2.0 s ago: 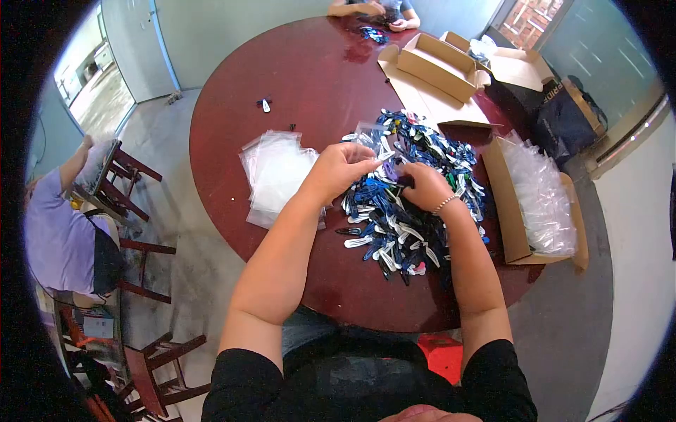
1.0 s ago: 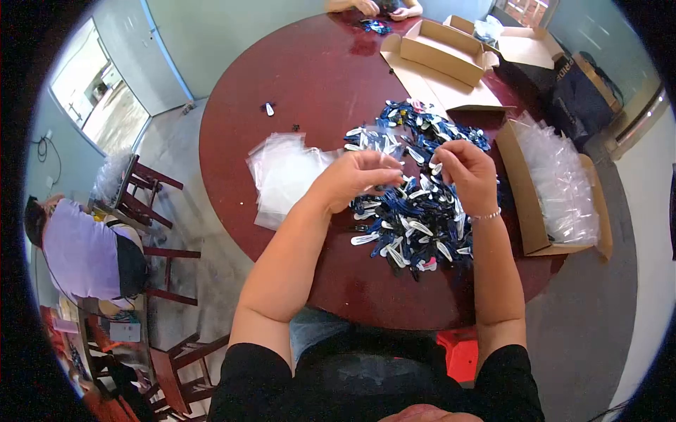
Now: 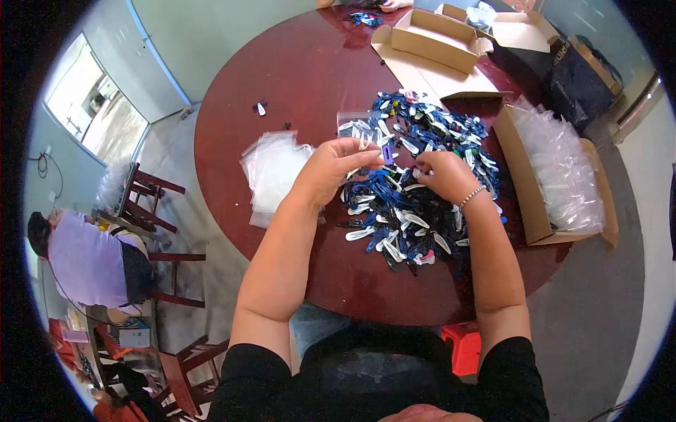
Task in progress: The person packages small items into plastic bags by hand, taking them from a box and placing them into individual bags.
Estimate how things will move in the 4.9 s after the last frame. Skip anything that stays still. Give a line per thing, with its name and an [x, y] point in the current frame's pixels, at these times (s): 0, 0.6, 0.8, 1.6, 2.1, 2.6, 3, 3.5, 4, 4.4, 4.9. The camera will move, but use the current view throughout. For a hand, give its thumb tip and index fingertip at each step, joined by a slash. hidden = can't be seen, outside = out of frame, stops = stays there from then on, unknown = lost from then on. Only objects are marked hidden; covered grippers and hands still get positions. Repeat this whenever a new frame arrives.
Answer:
clear plastic zip bag: [359, 129] [365, 135] [366, 134] [373, 139] [389, 156] [392, 154] [485, 131] [547, 150] hidden hidden hidden
clear plastic zip bag: hidden hidden hidden hidden hidden hidden hidden hidden hidden [334, 160] [368, 156]
left hand: [373, 153]/[377, 151] [378, 160]/[383, 157] [379, 161]/[382, 157] [387, 168]/[389, 162] [401, 198]/[409, 183] [396, 190]/[407, 177] [395, 173]/[403, 169] [391, 171]/[399, 168] [291, 112]/[297, 117] [326, 120]/[330, 125] [362, 142]/[363, 150]
right hand: [419, 175]/[420, 165] [419, 180]/[420, 176] [426, 164]/[422, 159] [431, 148]/[431, 143] [409, 159]/[410, 152] [403, 169]/[403, 151] [504, 134]/[511, 142] [552, 136]/[561, 131] [359, 195]/[352, 181] [340, 182]/[336, 179] [376, 139]/[371, 133]

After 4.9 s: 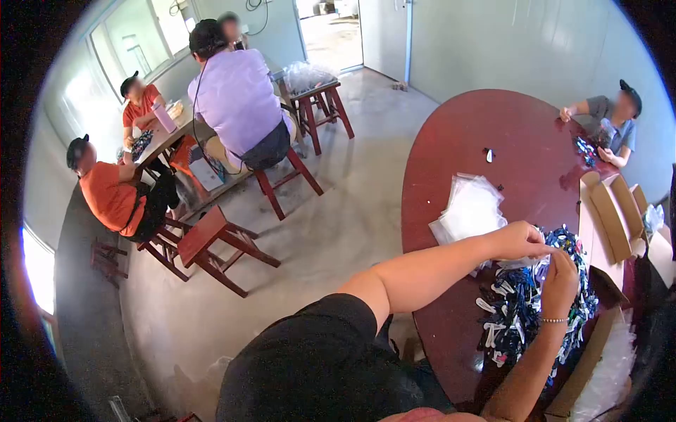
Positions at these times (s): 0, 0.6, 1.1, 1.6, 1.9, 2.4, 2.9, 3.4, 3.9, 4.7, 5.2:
clear plastic zip bag: [541, 264] [546, 253] [547, 252] [548, 268] [548, 264] [555, 263] [556, 266] [551, 254] [548, 260] [553, 271] [550, 290]
dark blue hair clip: hidden hidden hidden hidden hidden hidden hidden hidden [530, 310] [561, 301] hidden
left hand: [548, 253]/[540, 257] [541, 251]/[540, 252] [542, 250]/[540, 253] [539, 271]/[544, 267] [536, 271]/[543, 265] [529, 283]/[541, 269] [526, 292]/[542, 286] [539, 275]/[541, 266] [537, 281]/[541, 269] [535, 299]/[542, 289] [533, 317]/[542, 309]
right hand: [555, 258]/[554, 252] [563, 258]/[562, 266] [571, 254]/[577, 247] [558, 257]/[562, 260] [544, 265]/[546, 259] [535, 273]/[534, 271] [535, 278]/[534, 274] [548, 301]/[553, 291] [528, 312]/[533, 309] [562, 305]/[562, 299] [566, 307]/[572, 297]

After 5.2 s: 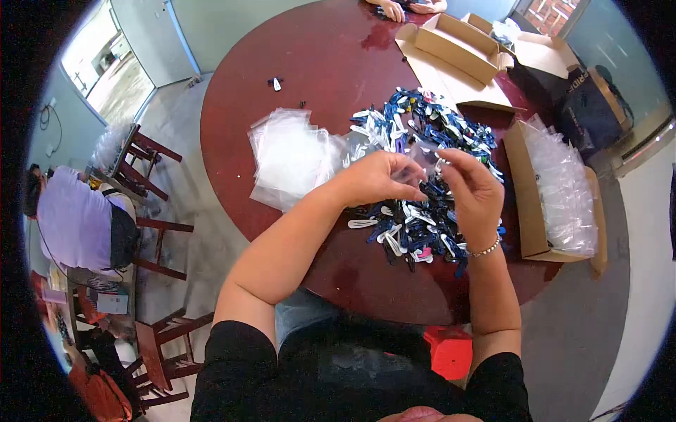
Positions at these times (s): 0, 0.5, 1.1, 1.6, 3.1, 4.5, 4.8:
clear plastic zip bag: [416, 161] [382, 120] [398, 137] [410, 150] [383, 131] [566, 221] [562, 228]
black hair clip: hidden hidden [423, 182] [440, 152] hidden hidden hidden
left hand: [418, 199]/[423, 184] [402, 153]/[403, 147] unknown
right hand: [446, 167]/[444, 153] [432, 183]/[432, 173] [422, 186]/[423, 176] [441, 166]/[445, 152] [416, 182]/[415, 175] [576, 222]/[577, 221] [563, 238]/[572, 230]

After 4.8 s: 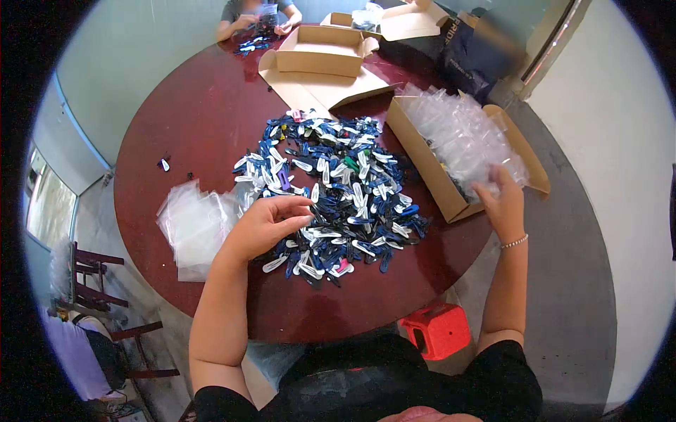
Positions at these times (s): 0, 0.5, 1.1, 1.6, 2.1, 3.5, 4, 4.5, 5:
clear plastic zip bag: [474, 177] [462, 158] [462, 158] hidden hidden hidden hidden hidden hidden
clear plastic zip bag: hidden hidden hidden hidden hidden [277, 161] [265, 171] [267, 171] [280, 176]
left hand: [306, 221]/[311, 205] [306, 221]/[309, 206] [304, 221]/[307, 206] [242, 177]/[249, 170] [173, 167]/[181, 166] [259, 195]/[261, 178] [264, 191]/[266, 188] [265, 192]/[265, 189] [270, 194]/[269, 187]
right hand: [479, 186]/[485, 174] [465, 196]/[446, 172] [456, 182]/[447, 177] [393, 179]/[384, 168] [244, 215]/[235, 213] [292, 162]/[295, 138] [283, 171]/[281, 144] [273, 182]/[263, 164] [274, 184]/[273, 178]

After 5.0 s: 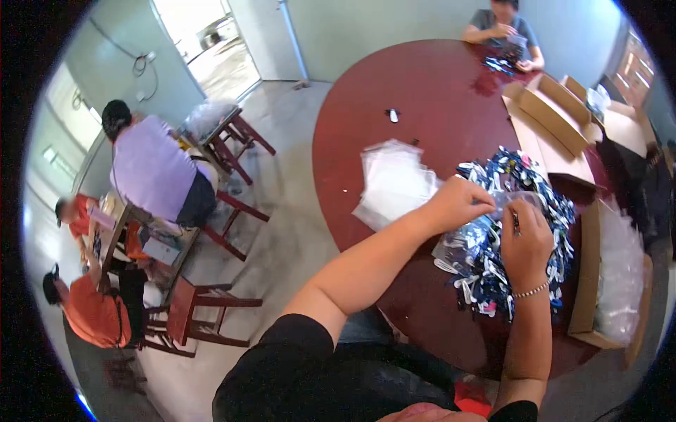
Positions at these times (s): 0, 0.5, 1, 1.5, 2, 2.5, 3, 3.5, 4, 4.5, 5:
clear plastic zip bag: [511, 207] [507, 209] [511, 210] [510, 212] [508, 214] [515, 203] [520, 202] [522, 202] [524, 204] [520, 216] [506, 221]
clear plastic zip bag: [458, 249] [458, 249] [458, 249] [458, 249] [458, 249] [458, 249] [460, 230] [435, 197] [434, 192] hidden hidden
left hand: [489, 212]/[490, 206] [486, 214]/[490, 209] [480, 216]/[499, 211] [469, 211]/[497, 210] [479, 206]/[493, 202] [486, 206]/[488, 177] [478, 242]/[487, 200] [462, 205]/[464, 169] [466, 220]/[467, 205] [470, 208]/[476, 179] [486, 255]/[505, 237]
right hand: [508, 210]/[511, 206] [507, 217]/[505, 208] [501, 218]/[497, 209] [496, 218]/[490, 205] [492, 219]/[484, 208] [502, 216]/[499, 191] [504, 215]/[507, 187] [504, 218]/[507, 191] [502, 219]/[506, 195] [504, 219]/[502, 210] [492, 238]/[490, 234]

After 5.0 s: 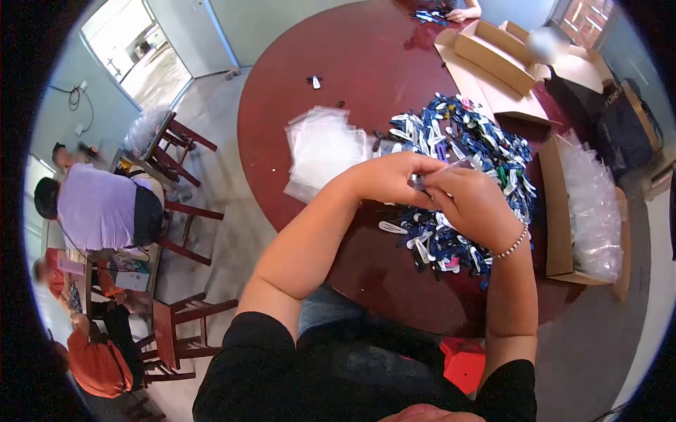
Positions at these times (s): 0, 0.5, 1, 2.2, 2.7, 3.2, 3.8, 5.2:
clear plastic zip bag: [449, 169] [440, 139] [425, 134] [429, 138] [435, 142] [429, 161] [412, 121] [428, 133]
black hair clip: hidden hidden hidden [450, 176] [468, 153] [446, 160] hidden hidden
left hand: [432, 210]/[452, 187] [430, 166]/[434, 155] [430, 164]/[431, 152] [429, 168]/[431, 156] [432, 173]/[434, 160] [434, 188]/[437, 173] [426, 145]/[425, 143] [431, 165]/[432, 157]
right hand: [435, 190]/[432, 186] [464, 158]/[461, 138] [455, 177]/[450, 167] [452, 185]/[454, 173] [464, 161]/[467, 148] [448, 164]/[448, 150] [459, 169]/[455, 161] [464, 160]/[460, 149]

